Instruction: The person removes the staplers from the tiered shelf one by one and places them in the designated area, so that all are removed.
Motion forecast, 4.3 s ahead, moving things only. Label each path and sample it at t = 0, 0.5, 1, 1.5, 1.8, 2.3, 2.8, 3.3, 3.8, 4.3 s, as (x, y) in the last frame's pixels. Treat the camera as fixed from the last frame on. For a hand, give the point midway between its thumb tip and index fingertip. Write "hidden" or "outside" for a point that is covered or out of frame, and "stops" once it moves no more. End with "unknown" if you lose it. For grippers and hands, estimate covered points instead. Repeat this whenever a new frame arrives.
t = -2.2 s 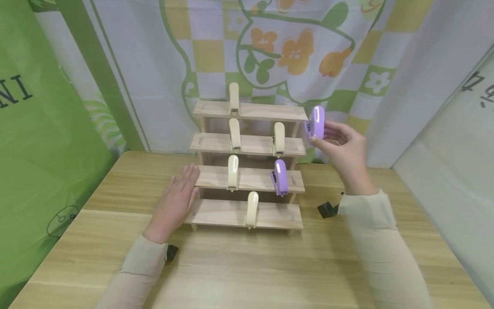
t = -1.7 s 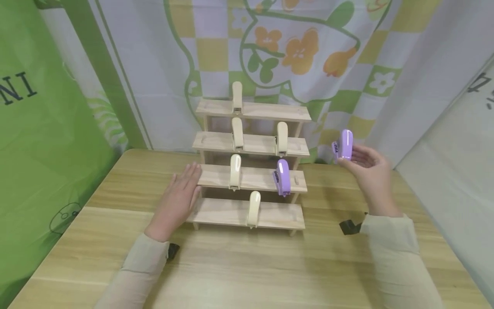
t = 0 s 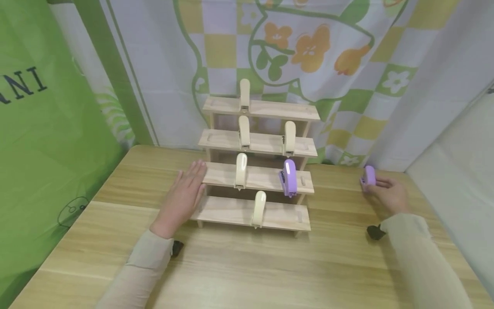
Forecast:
right hand: (370, 182) (373, 181) (374, 181) (378, 173) (368, 164) (342, 143) (302, 122) (275, 105) (260, 101) (250, 101)

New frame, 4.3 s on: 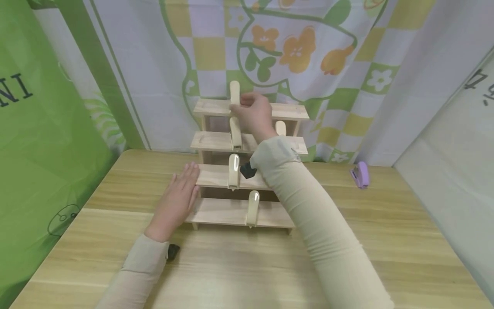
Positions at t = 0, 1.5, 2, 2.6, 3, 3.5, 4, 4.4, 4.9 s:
cream stapler: (235, 95) (235, 98) (241, 97) (262, 102) (304, 119) (338, 145) (342, 158) (338, 167) (337, 174)
right hand: (240, 102) (238, 104) (245, 104) (265, 111) (306, 128) (340, 152) (345, 162) (340, 172) (340, 178)

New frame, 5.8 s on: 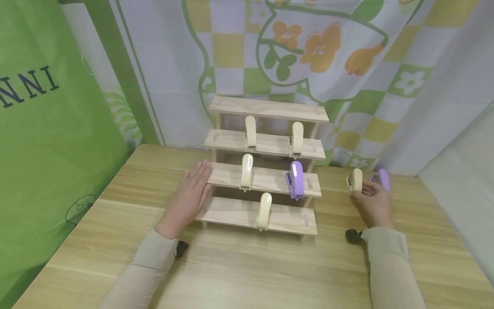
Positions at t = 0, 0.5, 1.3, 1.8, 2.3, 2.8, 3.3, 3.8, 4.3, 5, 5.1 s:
cream stapler: (296, 139) (296, 139) (296, 139) (296, 139) (296, 139) (295, 137) (295, 137) (296, 137) (304, 137) (338, 149) (342, 152)
right hand: (356, 187) (357, 186) (358, 166) (337, 163) (314, 151) (303, 145) (299, 145) (298, 145) (307, 146) (340, 157) (344, 160)

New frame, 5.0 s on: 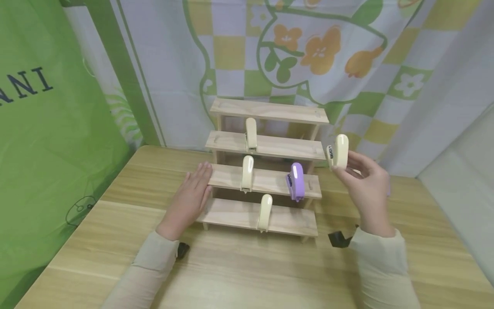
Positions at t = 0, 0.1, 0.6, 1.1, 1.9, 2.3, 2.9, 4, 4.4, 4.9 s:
cream stapler: (339, 152) (343, 155) (363, 173) (374, 184) (389, 199) (392, 203) (394, 207) stops
right hand: (340, 159) (345, 162) (367, 178) (378, 188) (392, 204) (396, 208) (400, 211) (404, 198) (391, 187) (357, 185)

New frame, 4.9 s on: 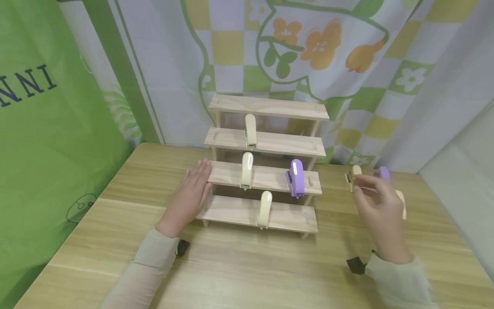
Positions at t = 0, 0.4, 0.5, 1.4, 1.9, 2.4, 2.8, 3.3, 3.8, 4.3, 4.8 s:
cream stapler: (250, 131) (250, 131) (250, 131) (250, 131) (250, 131) (250, 130) (251, 129) (251, 129) (253, 131) (265, 135) (314, 144)
right hand: (358, 182) (325, 174) (313, 172) (268, 148) (258, 138) (256, 136) (255, 136) (254, 137) (256, 138) (269, 143) (318, 153)

